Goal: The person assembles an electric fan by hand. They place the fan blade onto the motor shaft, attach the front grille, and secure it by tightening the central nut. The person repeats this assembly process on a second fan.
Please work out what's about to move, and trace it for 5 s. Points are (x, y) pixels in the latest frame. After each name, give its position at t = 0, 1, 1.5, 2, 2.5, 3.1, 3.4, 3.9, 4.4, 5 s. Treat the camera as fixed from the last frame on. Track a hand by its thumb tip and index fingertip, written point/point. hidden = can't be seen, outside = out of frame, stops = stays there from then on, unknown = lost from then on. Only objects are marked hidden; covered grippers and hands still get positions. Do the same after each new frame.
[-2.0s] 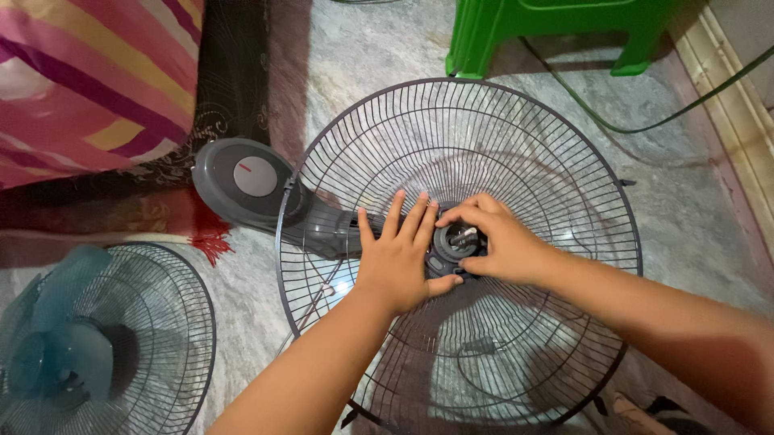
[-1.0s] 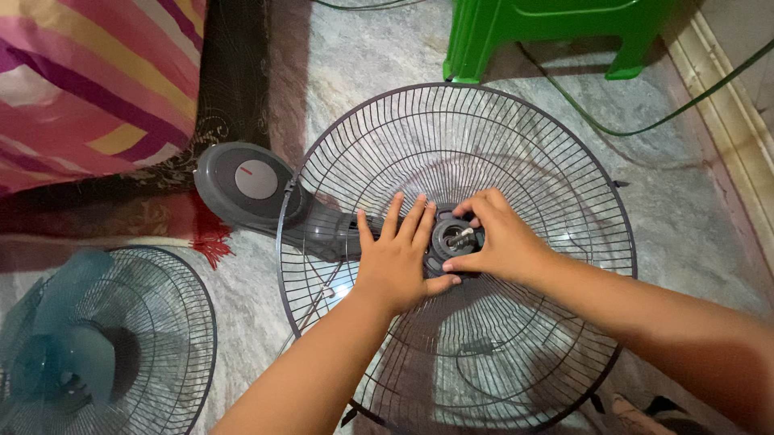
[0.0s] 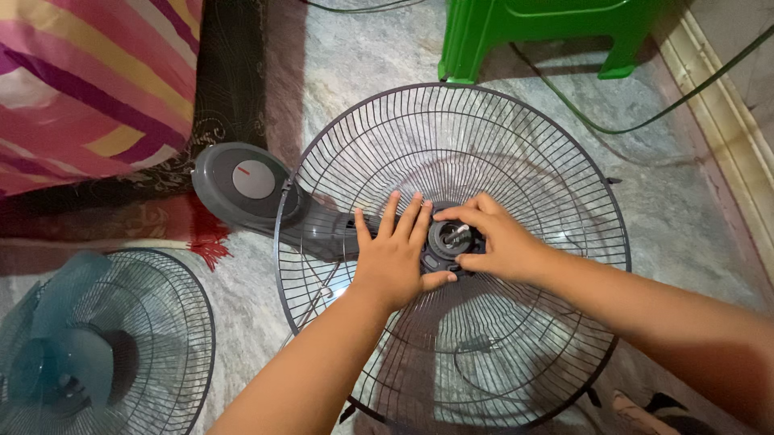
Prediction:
gray plastic ring nut: (451, 237) (451, 234) (452, 234) (452, 234) (450, 232) (442, 228) (430, 229) (424, 235) (399, 244) (315, 263)
left hand: (454, 282)/(424, 203) (453, 282)/(423, 204) (452, 281)/(423, 203) (450, 280)/(422, 202) (445, 279)/(418, 203) (434, 264)/(419, 208) (418, 256)/(412, 210) (411, 264)/(400, 215) (386, 274)/(376, 224) (309, 297)/(294, 243)
right hand: (462, 264)/(440, 220) (444, 268)/(453, 209) (451, 262)/(449, 217) (459, 261)/(447, 217) (453, 259)/(452, 215) (441, 255)/(444, 206) (431, 259)/(434, 208) (434, 271)/(428, 214) (409, 278)/(402, 221) (326, 297)/(318, 238)

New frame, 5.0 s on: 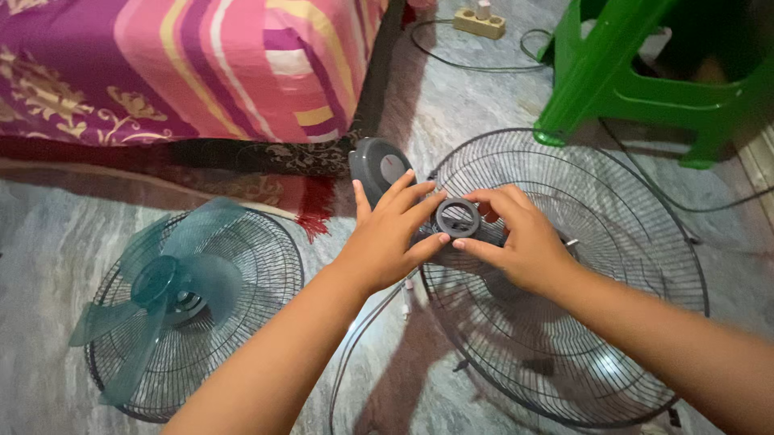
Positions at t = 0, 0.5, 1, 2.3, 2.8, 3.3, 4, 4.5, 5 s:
gray plastic ring nut: (457, 217) (382, 225) (292, 245) (149, 332) (149, 347) (164, 348) (181, 351) stops
left hand: (443, 243)/(443, 197) (395, 241)/(388, 201) (323, 256)/(312, 219) (212, 341)/(197, 310) (211, 363)/(194, 328) (221, 364)/(201, 336) (227, 365)/(211, 343) (227, 363)/(212, 349) (224, 359)/(212, 339)
right hand: (459, 247)/(467, 198) (406, 247)/(410, 200) (336, 259)/(336, 214) (225, 340)/(214, 299) (219, 358)/(209, 317) (230, 360)/(219, 325) (245, 358)/(236, 333) (250, 354)/(241, 330) (249, 361)/(236, 327)

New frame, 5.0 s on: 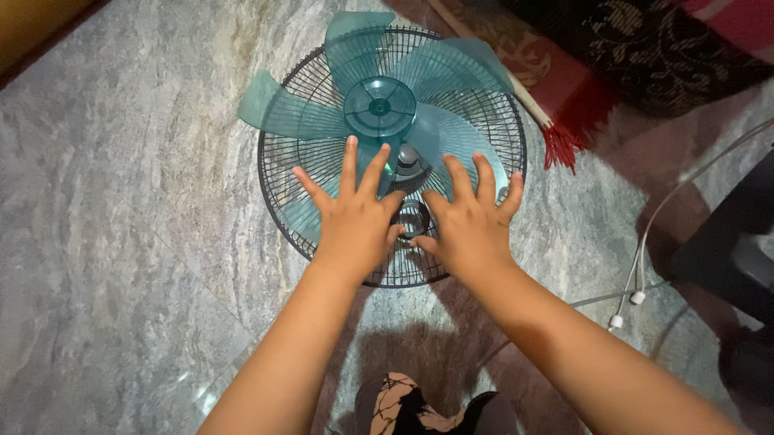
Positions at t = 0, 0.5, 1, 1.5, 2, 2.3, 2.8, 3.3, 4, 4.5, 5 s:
left hand: (402, 232)/(402, 203) (404, 233)/(407, 192) (410, 233)/(408, 159) (438, 227)/(431, 156) (497, 229)/(493, 151) (542, 235)/(548, 150) (609, 253)/(628, 159) (670, 250)/(717, 146) outside outside outside
right hand: (419, 249)/(427, 206) (418, 251)/(433, 187) (425, 247)/(463, 160) (455, 231)/(494, 164) (506, 238)/(561, 166) (560, 252)/(635, 177) (656, 284)/(768, 207) (724, 302)/outside outside outside outside

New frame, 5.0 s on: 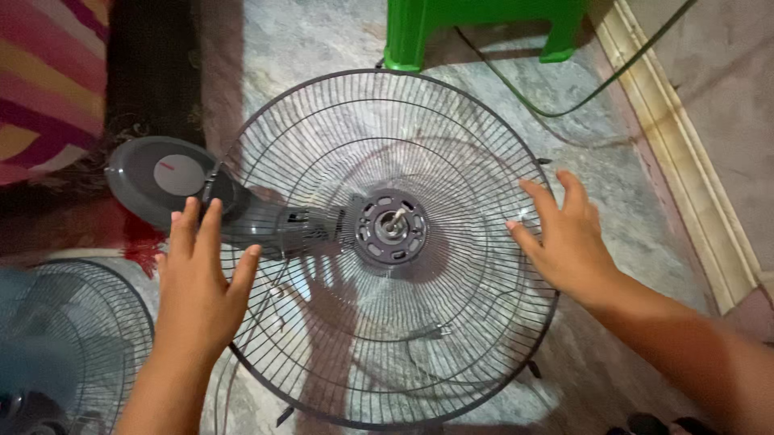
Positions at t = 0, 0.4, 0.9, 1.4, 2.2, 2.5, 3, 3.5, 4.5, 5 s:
gray wire rear fan grille with open hub: (391, 227) (391, 227) (383, 238) (382, 241) (368, 254) (358, 257) (309, 255) (214, 288) outside outside
left hand: (256, 250)/(215, 205) (230, 240)/(179, 199) (206, 255)/(208, 234) (198, 260)/(199, 236) (154, 283)/(157, 254) (120, 303)/(123, 272) outside outside unknown
right hand: (511, 229)/(527, 186) (517, 228)/(563, 175) (523, 232)/(524, 236) (526, 236)/(526, 237) (536, 242)/(535, 245) (543, 225)/(540, 229) (534, 200)/(530, 203) (501, 180)/(494, 186) outside/(24, 292) outside

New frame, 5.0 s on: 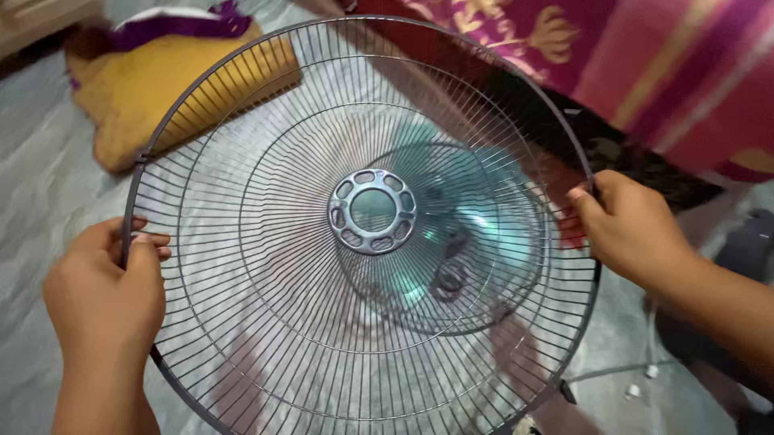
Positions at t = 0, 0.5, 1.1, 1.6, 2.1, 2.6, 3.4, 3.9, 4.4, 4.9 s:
gray wire rear fan grille with open hub: (373, 211) (292, 253) (274, 280) (275, 296) (274, 298) (273, 295) (271, 296) (271, 296) (272, 302) (254, 269)
left hand: (138, 240)/(146, 233) (99, 320)/(97, 312) (131, 373)/(123, 357) (148, 393)/(136, 382) (148, 398)/(137, 386) (150, 388)/(116, 386) (187, 381)/(154, 367) (155, 402)/(145, 399) (155, 397)/(154, 393) (90, 363)/(87, 351)
right hand: (573, 191)/(581, 203) (437, 204)/(446, 212) (387, 224)/(391, 225) (375, 236)/(380, 235) (371, 235)/(379, 234) (369, 234)/(374, 220) (375, 250)/(371, 227) (372, 244)/(381, 221) (371, 246)/(374, 238) (383, 231)/(380, 219)

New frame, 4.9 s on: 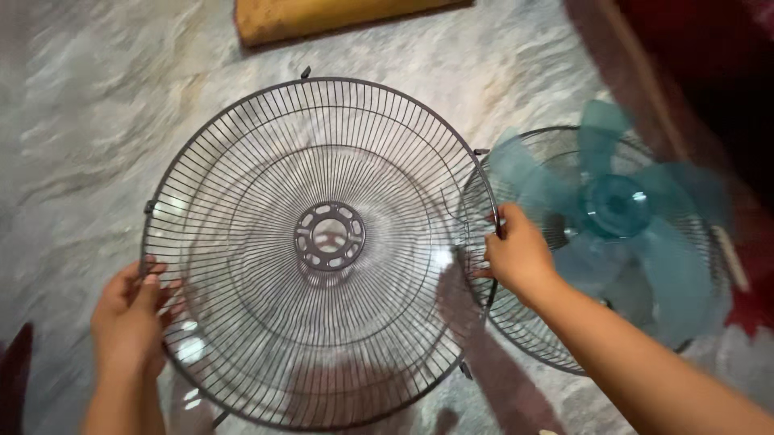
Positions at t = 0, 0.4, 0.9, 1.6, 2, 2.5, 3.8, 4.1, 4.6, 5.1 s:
gray wire rear fan grille with open hub: (329, 236) (377, 236) (513, 248) outside outside outside outside outside outside outside
left hand: (152, 279)/(151, 264) (164, 242)/(173, 224) (275, 175)/(289, 154) (629, 142)/(660, 87) outside outside outside outside outside outside
right hand: (486, 238)/(485, 221) (566, 273)/(570, 255) (735, 367)/(739, 351) outside unknown

